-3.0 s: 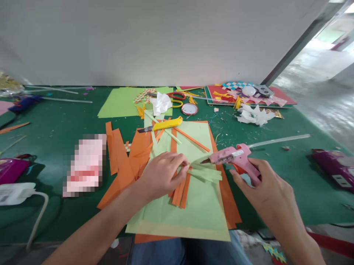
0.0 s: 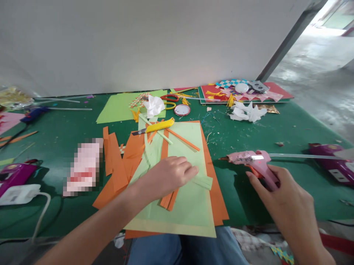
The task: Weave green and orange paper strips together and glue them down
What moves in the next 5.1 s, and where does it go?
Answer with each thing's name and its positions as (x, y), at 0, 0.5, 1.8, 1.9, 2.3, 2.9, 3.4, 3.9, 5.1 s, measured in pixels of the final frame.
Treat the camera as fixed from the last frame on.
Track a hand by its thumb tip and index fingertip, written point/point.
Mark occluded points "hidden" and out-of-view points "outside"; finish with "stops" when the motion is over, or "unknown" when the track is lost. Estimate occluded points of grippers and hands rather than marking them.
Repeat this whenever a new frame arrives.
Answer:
pink hot glue gun: (256, 160) (256, 161) (219, 153) (215, 153) (209, 154) (210, 154) (209, 154) (210, 154) (249, 151)
woven green and orange paper strips: (181, 185) (183, 182) (183, 173) stops
left hand: (185, 170)/(190, 173) (183, 168)/(194, 167) (176, 166)/(183, 163) (175, 166)/(182, 163) (174, 168)/(183, 163) (171, 168)/(182, 163) (171, 168)/(181, 161) (172, 168)/(182, 161) (176, 167)/(184, 146)
right hand: (249, 173)/(263, 168) (249, 173)/(264, 167) (218, 167)/(229, 157) (216, 167)/(225, 157) (211, 169)/(219, 159) (215, 169)/(219, 158) (215, 168)/(220, 159) (215, 169)/(219, 158) (241, 164)/(257, 156)

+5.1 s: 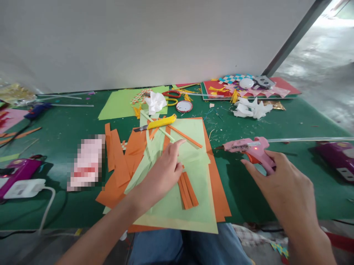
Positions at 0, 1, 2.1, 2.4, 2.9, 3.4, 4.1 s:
left hand: (178, 163)/(185, 142) (175, 161)/(177, 145) (181, 176)/(178, 168) (177, 167)/(180, 159) (177, 168)/(184, 157) (178, 163)/(182, 149) (178, 164)/(180, 147)
right hand: (244, 161)/(261, 154) (242, 161)/(258, 155) (191, 171)/(186, 163) (191, 170)/(185, 159) (192, 169)/(185, 160) (195, 167)/(190, 164) (200, 165)/(196, 166)

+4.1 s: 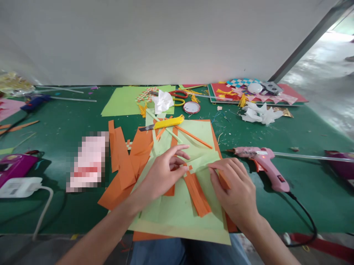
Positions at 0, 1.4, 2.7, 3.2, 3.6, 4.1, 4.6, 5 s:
woven green and orange paper strips: (191, 172) (196, 174) (191, 180) (191, 176) (195, 178) stops
left hand: (189, 168)/(191, 149) (193, 170)/(195, 148) (193, 178)/(199, 150) (189, 171)/(192, 148) (194, 174)/(195, 154) (197, 177)/(197, 157) (195, 178)/(198, 159) (197, 178)/(200, 160)
right hand: (212, 170)/(209, 170) (207, 181)/(206, 179) (192, 172)/(192, 175) (258, 166)/(248, 177) (213, 179)/(208, 176) (202, 177)/(201, 179) (244, 169)/(243, 170) (207, 176)/(202, 171)

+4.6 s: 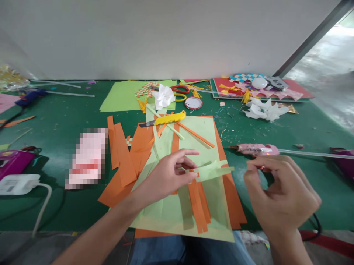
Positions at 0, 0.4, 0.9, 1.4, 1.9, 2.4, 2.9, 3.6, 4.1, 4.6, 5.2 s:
woven green and orange paper strips: (199, 176) (198, 177) (199, 179) (200, 168) (203, 170) (207, 168) (207, 171) (203, 172) (206, 175) stops
left hand: (198, 175)/(201, 155) (200, 175)/(203, 157) (199, 178)/(204, 159) (197, 165)/(197, 151) (201, 168)/(200, 152) (201, 169)/(203, 157) (203, 172)/(207, 159) (198, 164)/(199, 152) (202, 171)/(203, 159) (205, 180)/(206, 163) (205, 178)/(207, 161)
right hand: (250, 166)/(250, 167) (210, 173)/(205, 169) (230, 161)/(227, 167) unknown

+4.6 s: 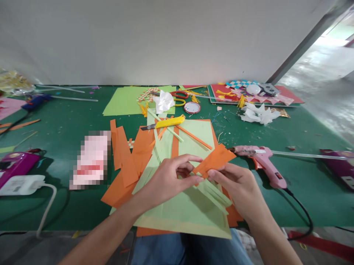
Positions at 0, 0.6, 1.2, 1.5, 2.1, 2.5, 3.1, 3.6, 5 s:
woven green and orange paper strips: (204, 175) (202, 174) (200, 174) (195, 168) (196, 164) (195, 172) (205, 175) (202, 180) (202, 184)
left hand: (204, 179)/(204, 163) (204, 177)/(205, 161) (202, 176)/(204, 162) (197, 168)/(195, 156) (198, 168)/(195, 154) (201, 174)/(200, 148) (207, 182)/(207, 156) (206, 185)/(203, 153) (209, 181)/(193, 188)
right hand: (208, 171)/(210, 181) (206, 169)/(209, 182) (225, 159)/(225, 171) (250, 152)/(244, 170) (206, 173)/(201, 174) (203, 178)/(198, 176) (206, 173)/(205, 182) (216, 167)/(216, 178) (219, 164)/(219, 176)

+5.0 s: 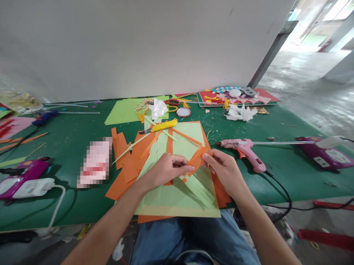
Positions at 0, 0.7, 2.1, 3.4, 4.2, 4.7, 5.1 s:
woven green and orange paper strips: (191, 172) (187, 171) (184, 161) stops
left hand: (196, 168)/(185, 176) (193, 165)/(182, 172) (181, 165)/(179, 169) (181, 167)/(184, 165) stops
right hand: (203, 153)/(206, 164) (234, 141)/(232, 154) (198, 162)/(192, 156) (199, 173)/(194, 173) (202, 166)/(197, 156) (206, 171)/(200, 159) (200, 168)/(197, 169)

